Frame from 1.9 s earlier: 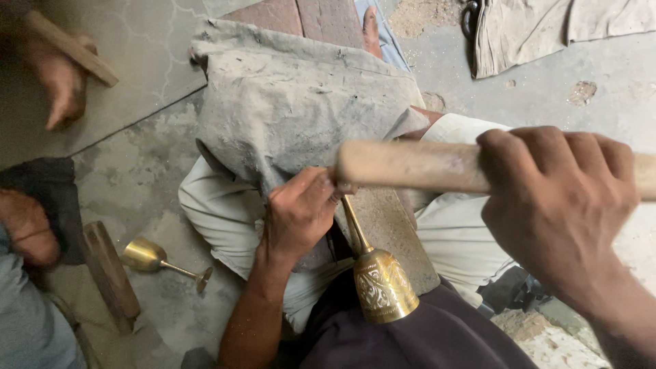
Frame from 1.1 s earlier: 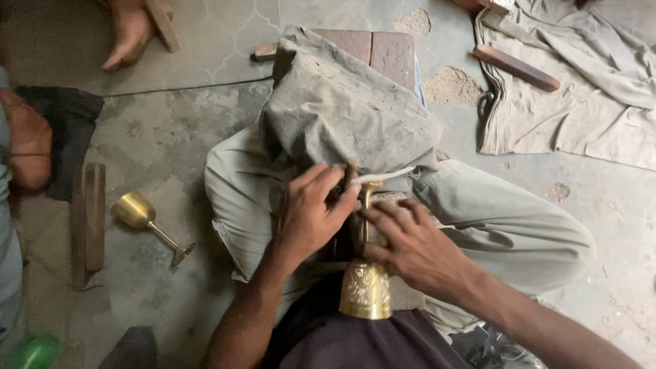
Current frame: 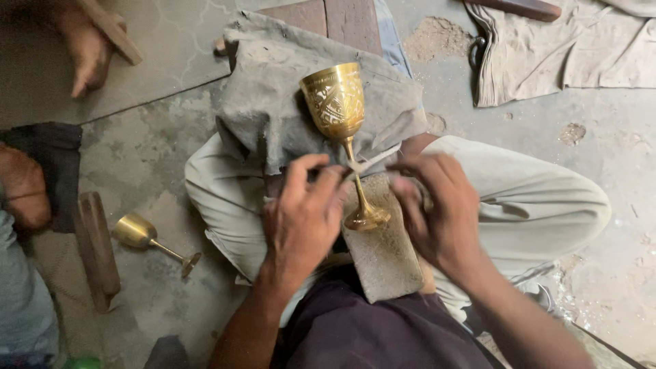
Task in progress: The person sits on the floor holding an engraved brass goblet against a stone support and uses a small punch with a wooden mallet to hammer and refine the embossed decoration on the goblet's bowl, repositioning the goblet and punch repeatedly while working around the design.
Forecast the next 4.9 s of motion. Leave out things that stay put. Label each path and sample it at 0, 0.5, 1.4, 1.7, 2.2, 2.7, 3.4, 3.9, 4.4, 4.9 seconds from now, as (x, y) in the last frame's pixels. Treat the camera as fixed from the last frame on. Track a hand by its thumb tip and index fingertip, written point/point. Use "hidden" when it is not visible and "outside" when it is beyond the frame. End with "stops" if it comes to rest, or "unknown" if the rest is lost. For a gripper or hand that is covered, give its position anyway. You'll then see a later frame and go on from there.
engraved brass goblet: (344, 135) (387, 158) (408, 164) (350, 161) (356, 176) stops
wooden mallet stick: hidden hidden hidden hidden hidden hidden (545, 169) (493, 148) (515, 164) (510, 146)
small metal punch: (346, 176) (317, 204) (332, 121) (301, 42) (329, 67) (315, 194) (330, 149) (352, 154) (357, 160) (349, 148)
grey cloth: (308, 97) (308, 97) (321, 79) (339, 72) (330, 87) (319, 81) stops
knotted white rope: (367, 164) (344, 188) (327, 181) stops
left hand: (345, 189)/(337, 171) (310, 211)/(316, 189) (342, 121)/(335, 65) (328, 56)/(313, 40) (343, 62)/(323, 44) (311, 202)/(307, 187) (354, 163)/(338, 139) (359, 164)/(356, 138) (358, 170)/(358, 148) (365, 160)/(351, 137)
right hand: (383, 186)/(389, 164) (406, 253)/(402, 238) (402, 254)/(404, 244) (377, 248)/(367, 225) (379, 270)/(366, 241) (423, 243)/(431, 222) (493, 224)/(544, 196) (518, 135)/(514, 112) (538, 168)/(530, 146) (545, 146)/(552, 116)

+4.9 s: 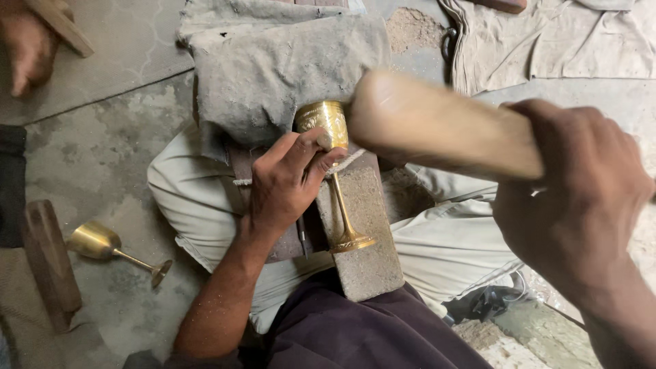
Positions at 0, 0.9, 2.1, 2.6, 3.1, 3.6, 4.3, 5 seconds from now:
wooden mallet stick: (482, 138) (380, 258) (464, 190) (472, 150) (481, 146) (481, 128) (488, 157) (497, 132)
small metal punch: (323, 145) (278, 200) (313, 124) (332, 150) (324, 123) (362, 128) (353, 139) (343, 133)
left hand: (340, 156)/(325, 133) (288, 210)/(268, 186) (338, 145)/(322, 134) (343, 156)/(338, 133) (338, 144)/(327, 101) (352, 152)/(365, 114) (346, 158)/(356, 125) (354, 150)/(346, 118)
right hand: (514, 137)/(521, 108) (395, 263)/(392, 226) (431, 221)/(452, 201) (472, 149)/(487, 118) (481, 186)/(501, 144) (490, 154)/(504, 126) (505, 160)/(511, 132) (519, 138)/(534, 116)

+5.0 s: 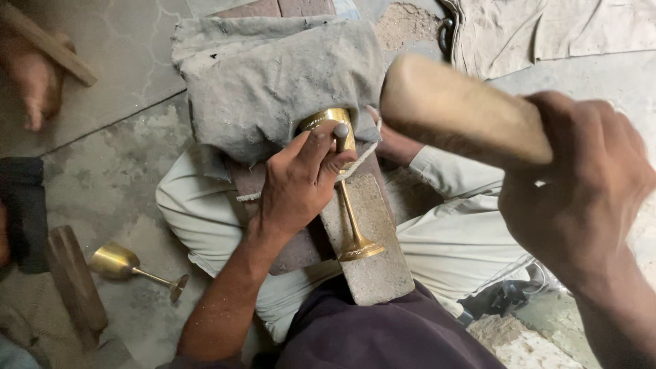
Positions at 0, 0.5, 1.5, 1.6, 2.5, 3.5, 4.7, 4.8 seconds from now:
wooden mallet stick: (497, 125) (489, 131) (486, 116) (505, 146) (449, 202) (502, 132) (479, 194) (489, 196)
small metal punch: (340, 138) (346, 137) (361, 145) (344, 162) (329, 189) (380, 136) (369, 158) (351, 141)
left hand: (353, 155)/(342, 124) (358, 154)/(346, 121) (368, 154)/(362, 133) (352, 158)/(348, 145) (349, 214)/(344, 199) (361, 158)/(375, 125) (347, 167)/(370, 148) (348, 159)/(355, 135)
right hand: (521, 129)/(535, 106) (526, 136)/(523, 94) (564, 127)/(539, 106) (548, 157)/(544, 127) (426, 237)/(439, 205) (495, 179)/(513, 133) (490, 207)/(494, 166) (499, 210)/(493, 166)

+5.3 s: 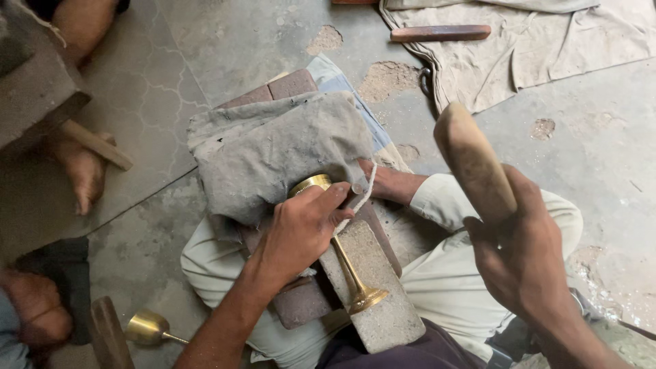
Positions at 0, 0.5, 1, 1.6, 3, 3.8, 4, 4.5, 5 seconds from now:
wooden mallet stick: (487, 184) (452, 186) (478, 204) (435, 182) (452, 190) (453, 199) (434, 184) (437, 183) (517, 197)
small metal punch: (351, 195) (339, 201) (353, 194) (323, 212) (341, 209) (336, 206) (337, 213) (340, 200) (335, 210)
left hand: (352, 214)/(348, 187) (345, 217)/(338, 190) (341, 209)/(353, 187) (342, 218)/(334, 200) (355, 215)/(346, 195) (352, 213)/(337, 193) (349, 206)/(335, 184) (356, 207)/(343, 186) (347, 210)/(341, 202)
right hand: (475, 218)/(500, 167) (489, 200)/(469, 156) (495, 215)/(487, 171) (475, 186)/(450, 143) (512, 185)/(451, 148) (519, 192)/(478, 163) (503, 186)/(456, 138) (491, 198)/(459, 138) (532, 204)/(500, 166)

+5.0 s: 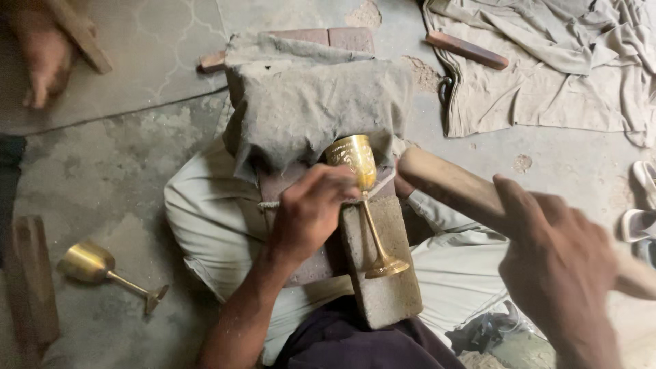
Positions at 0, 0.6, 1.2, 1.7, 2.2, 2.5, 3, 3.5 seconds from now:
engraved brass goblet: (363, 192) (363, 192) (358, 201) (361, 207) stops
wooden mallet stick: (512, 213) hidden hidden hidden (463, 183) (476, 174) (505, 135) (475, 159)
small metal punch: (346, 182) (307, 188) (289, 207) (315, 182) (339, 181) (345, 154) (345, 158) (353, 172)
left hand: (357, 186)/(356, 176) (323, 208)/(314, 190) (310, 221)/(298, 204) (336, 194)/(316, 161) (353, 185)/(345, 158) (356, 174)/(348, 150) (352, 179)/(348, 149) (357, 186)/(360, 158)
right hand: (523, 223)/(506, 182) (367, 289)/(358, 258) (369, 293)/(372, 278) (378, 277)/(385, 244) (469, 189)/(467, 155) (512, 194)/(503, 153) (491, 193)/(523, 143) (525, 184)/(514, 140)

